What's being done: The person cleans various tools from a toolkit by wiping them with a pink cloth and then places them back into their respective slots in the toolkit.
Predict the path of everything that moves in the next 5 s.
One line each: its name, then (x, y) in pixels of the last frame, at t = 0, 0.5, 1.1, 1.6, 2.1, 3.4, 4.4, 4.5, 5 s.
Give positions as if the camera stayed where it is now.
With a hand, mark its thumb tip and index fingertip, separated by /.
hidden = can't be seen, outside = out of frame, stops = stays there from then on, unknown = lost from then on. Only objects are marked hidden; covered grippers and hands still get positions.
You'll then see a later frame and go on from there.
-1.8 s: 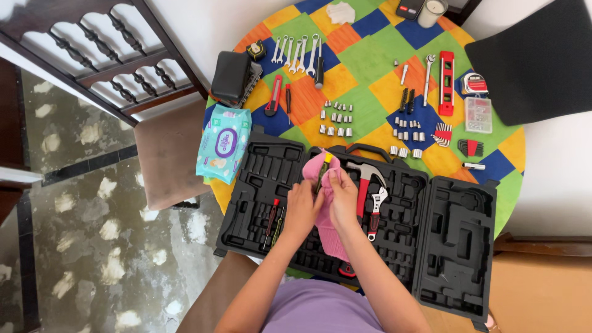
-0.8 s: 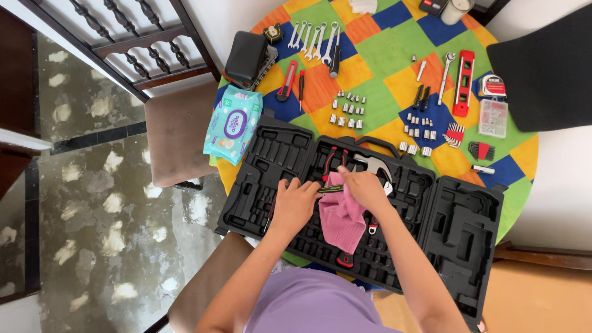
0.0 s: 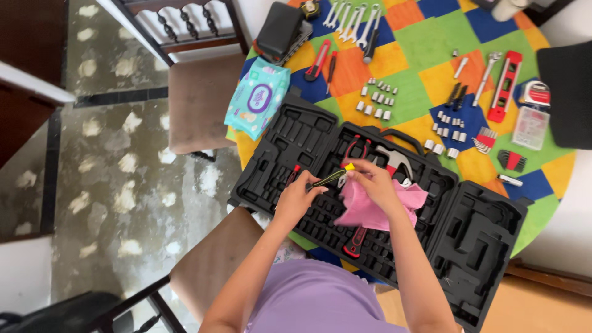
pink cloth: (375, 203) (358, 196) (354, 189) (350, 188) (349, 187) (343, 185) (345, 191) (345, 190) (342, 187)
yellow-capped precision screwdriver: (328, 179) (298, 184) (285, 183) (283, 183) (282, 182) (279, 177) (284, 180) (282, 180) (278, 184)
left hand: (323, 189)/(311, 184) (297, 193)/(287, 190) (264, 202)/(264, 200) (269, 205)/(267, 203) (270, 203)/(267, 203) (265, 197)/(261, 199) (278, 191)/(275, 186) (277, 193)/(272, 188) (276, 195)/(269, 192)
right hand: (353, 173)/(352, 159) (315, 165)/(311, 165) (302, 156)/(300, 156) (294, 159)/(294, 157) (291, 158)/(295, 156) (292, 157)/(292, 153) (305, 162)/(302, 156) (300, 160)/(298, 161) (293, 162)/(293, 159)

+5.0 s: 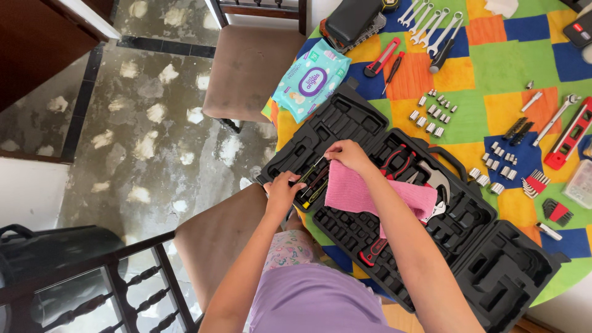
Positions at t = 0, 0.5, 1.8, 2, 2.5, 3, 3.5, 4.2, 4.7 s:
pink cloth: (368, 194) (368, 196) (438, 207) (449, 204) (449, 204) (449, 204) (449, 204) (449, 204) (429, 207)
left hand: (303, 185)/(297, 180) (297, 192)/(293, 187) (294, 192)/(288, 187) (295, 194)/(288, 188) (295, 193)/(286, 187) (295, 195)/(285, 186) (292, 197)/(286, 189) (296, 192)/(289, 186) (359, 110)/(358, 107)
right hand: (328, 157)/(328, 153) (327, 158)/(328, 156) (388, 168)/(387, 164) (337, 159)/(335, 154) (325, 159)/(327, 158) (325, 159)/(327, 161) (324, 161)/(328, 159) (345, 164)/(348, 159) (457, 179)/(459, 188)

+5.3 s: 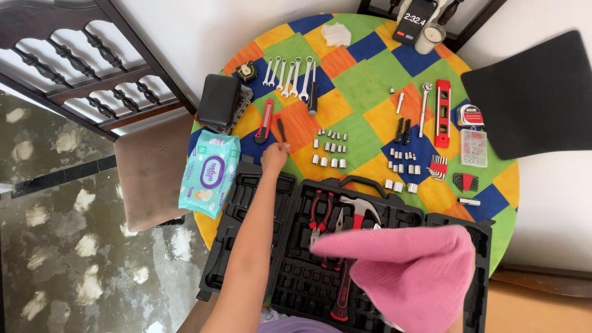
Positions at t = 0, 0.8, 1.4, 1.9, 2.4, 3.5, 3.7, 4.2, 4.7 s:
pink cloth: (412, 268) (332, 257) (358, 244) (353, 250) (337, 272) (336, 247) (342, 236) (404, 255) (404, 255)
red-capped precision screwdriver: (282, 132) (350, 210) (340, 249) (335, 247) (326, 232) (323, 242) (327, 241) (291, 247) (259, 252)
left hand: (288, 144)/(282, 150) (325, 243)/(327, 239) (321, 269)/(320, 262) (316, 263)/(315, 258) (317, 230)/(335, 229) (323, 248)/(315, 245) (318, 250)/(313, 249) (287, 247)/(288, 238) (232, 274)/(238, 263)
right hand: (407, 236)/(410, 232) (336, 228)/(328, 227) (371, 206)/(360, 211) (373, 206)/(358, 212) (357, 232)/(339, 235) (348, 219)/(344, 213) (364, 214)/(359, 207) (318, 259)/(312, 241) (287, 234)/(282, 228)

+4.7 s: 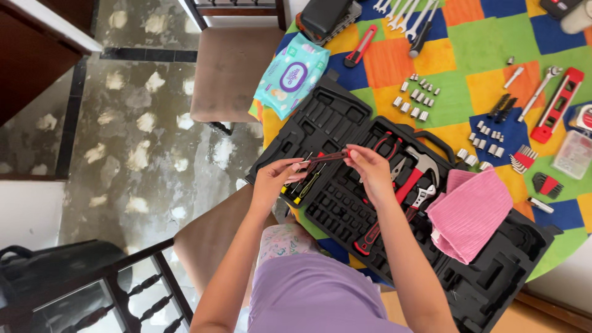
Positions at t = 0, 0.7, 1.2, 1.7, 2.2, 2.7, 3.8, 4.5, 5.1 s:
red-capped precision screwdriver: (324, 158) (300, 159) stops
left hand: (296, 165)/(302, 160) (281, 184)/(279, 180) (279, 187)/(279, 185) (283, 184)/(279, 180) (283, 184)/(280, 182) (281, 181)/(276, 180) (291, 186)/(285, 185) (293, 191)/(290, 188) (291, 194)/(293, 188)
right hand: (354, 154)/(350, 148) (321, 137)/(318, 133) (314, 142)/(313, 137) (312, 146)/(312, 141) (306, 155)/(313, 143) (305, 155)/(311, 143) (317, 150)/(324, 148) (322, 159)/(327, 151) (322, 161)/(321, 145)

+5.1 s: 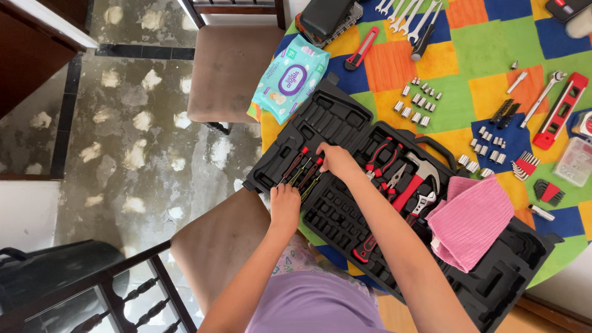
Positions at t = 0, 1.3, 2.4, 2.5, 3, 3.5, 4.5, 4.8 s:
pink cloth: (470, 221) (458, 197) (407, 204) (413, 203) (421, 199) (429, 195) (427, 183) (422, 186)
red utility knife: (362, 49) (369, 59) (363, 184) (362, 184) (366, 185) (369, 188) (370, 183) (370, 183)
left hand: (290, 204)/(292, 197) (358, 87)/(347, 70) (348, 217)/(347, 190) (347, 217)/(347, 190) (349, 218)/(352, 186) (352, 219)/(354, 186) (352, 213)/(357, 182) (352, 213)/(356, 182)
right hand: (322, 170)/(320, 154) (488, 194)/(494, 187) (373, 200)/(371, 184) (374, 202)/(370, 185) (382, 207)/(370, 186) (389, 205)/(379, 182) (389, 194)/(383, 172) (389, 195)/(381, 175)

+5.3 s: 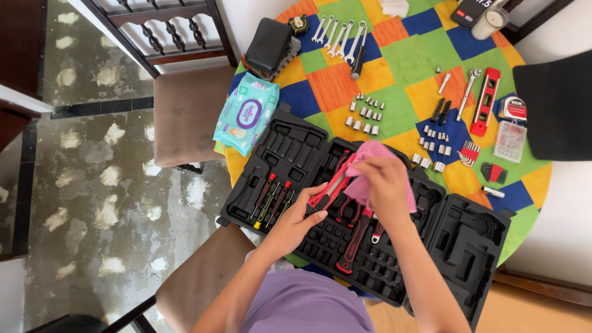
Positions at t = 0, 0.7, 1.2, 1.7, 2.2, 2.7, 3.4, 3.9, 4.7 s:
pink cloth: (375, 174) (357, 179) (361, 176) (359, 173) (378, 169) (375, 169) (353, 168) (347, 180) (353, 182)
red utility knife: (332, 183) (342, 174) (342, 168) (344, 174) (336, 167) (341, 177) (342, 171) (337, 150) (338, 166)
left hand: (326, 214)/(324, 185) (337, 211)/(334, 186) (333, 205)/(333, 182) (335, 206)/(334, 186) (321, 194)/(341, 180) (340, 204)/(344, 158) (331, 205)/(325, 149) (297, 149)/(332, 135) (321, 167)/(337, 152)
right hand: (368, 174)/(363, 165) (359, 182)/(350, 170) (371, 178)/(365, 164) (359, 187)/(346, 172) (407, 166)/(398, 154) (383, 168)/(379, 156) (357, 178)/(350, 161) (324, 208)/(310, 185) (354, 172)/(347, 155)

